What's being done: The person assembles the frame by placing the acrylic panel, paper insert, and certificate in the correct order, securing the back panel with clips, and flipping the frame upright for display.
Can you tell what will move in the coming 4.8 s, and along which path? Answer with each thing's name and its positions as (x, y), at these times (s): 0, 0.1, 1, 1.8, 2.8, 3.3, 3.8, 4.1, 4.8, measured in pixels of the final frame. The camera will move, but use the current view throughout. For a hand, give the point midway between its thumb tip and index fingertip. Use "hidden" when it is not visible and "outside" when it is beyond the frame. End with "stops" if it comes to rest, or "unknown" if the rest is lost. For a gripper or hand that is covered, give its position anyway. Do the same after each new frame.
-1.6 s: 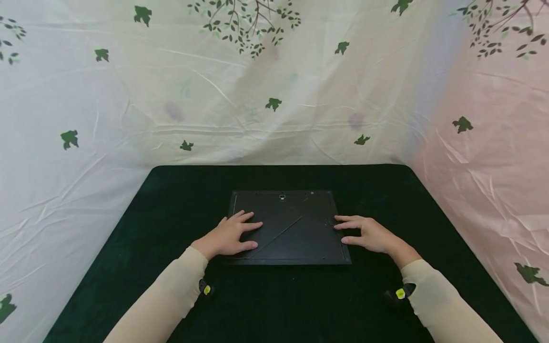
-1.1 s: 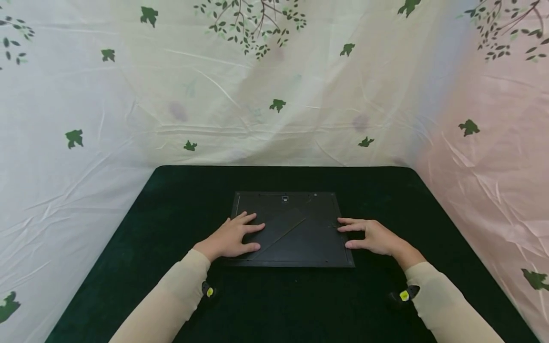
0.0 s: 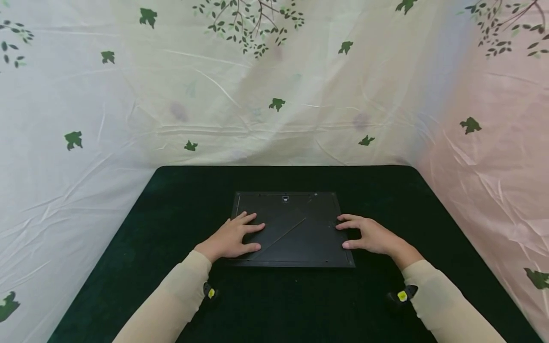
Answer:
right hand: (340, 237) (340, 237) (334, 239) (326, 248) (325, 247) (324, 243) (324, 241) (324, 240) (312, 239)

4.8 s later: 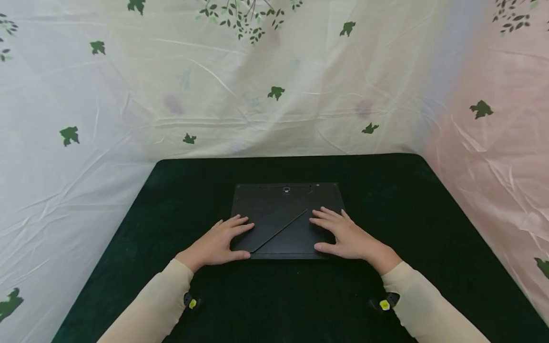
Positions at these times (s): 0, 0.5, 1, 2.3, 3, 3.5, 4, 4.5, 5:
black picture frame stand flap: (274, 223) (272, 222) (268, 223) (270, 202) (278, 195) stops
left hand: (253, 239) (250, 240) (251, 233) (253, 199) (240, 243) (246, 247) (245, 243) (248, 240) (252, 237)
right hand: (313, 233) (291, 220) (289, 217) (292, 205) (293, 206) (293, 204) stops

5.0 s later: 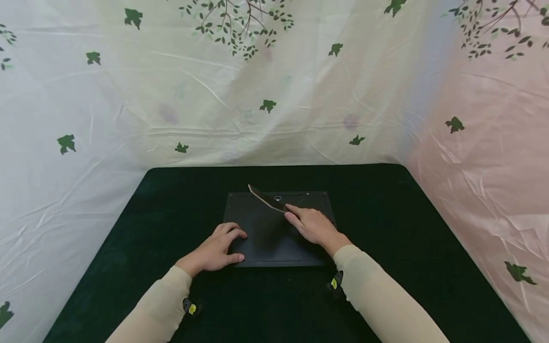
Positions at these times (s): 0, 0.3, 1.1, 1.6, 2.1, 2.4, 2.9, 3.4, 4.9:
black picture frame stand flap: (271, 200) (270, 198) (270, 196) (270, 197) (270, 198) (270, 198) (269, 198) hidden (264, 231)
left hand: (247, 247) (245, 245) (230, 223) (229, 230) (229, 231) (229, 230) (230, 231) (231, 231) (229, 209)

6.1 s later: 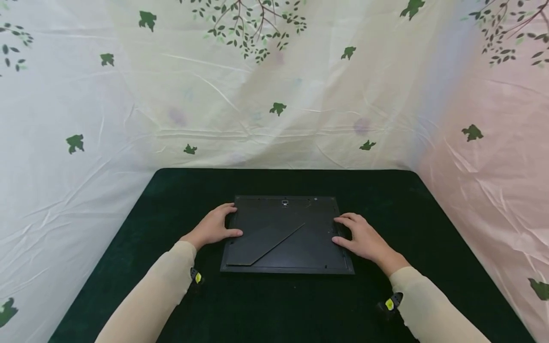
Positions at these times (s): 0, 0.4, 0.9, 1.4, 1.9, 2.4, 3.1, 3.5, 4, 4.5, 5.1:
right hand: (334, 229) (324, 207) (333, 207) (334, 202) (334, 202) (334, 199) (332, 203) (332, 203) (332, 203) (323, 200) (309, 204)

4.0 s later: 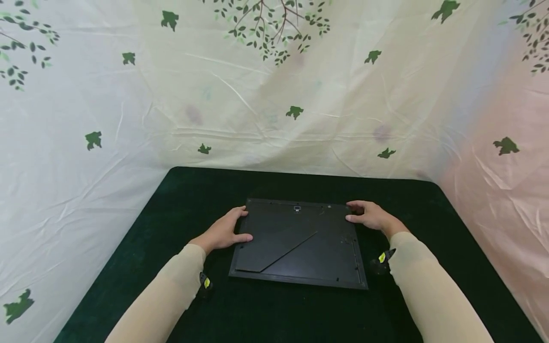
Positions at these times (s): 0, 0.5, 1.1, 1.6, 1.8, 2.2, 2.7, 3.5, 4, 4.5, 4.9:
right hand: (347, 210) (338, 207) (323, 210) (324, 211) (324, 212) (325, 213) (325, 212) (342, 222) unknown

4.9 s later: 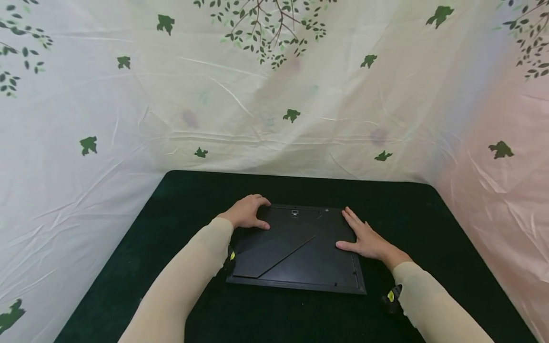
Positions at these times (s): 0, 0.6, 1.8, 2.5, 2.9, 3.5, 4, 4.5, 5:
left hand: (271, 216) (271, 216) (272, 218) (244, 214) (248, 213) stops

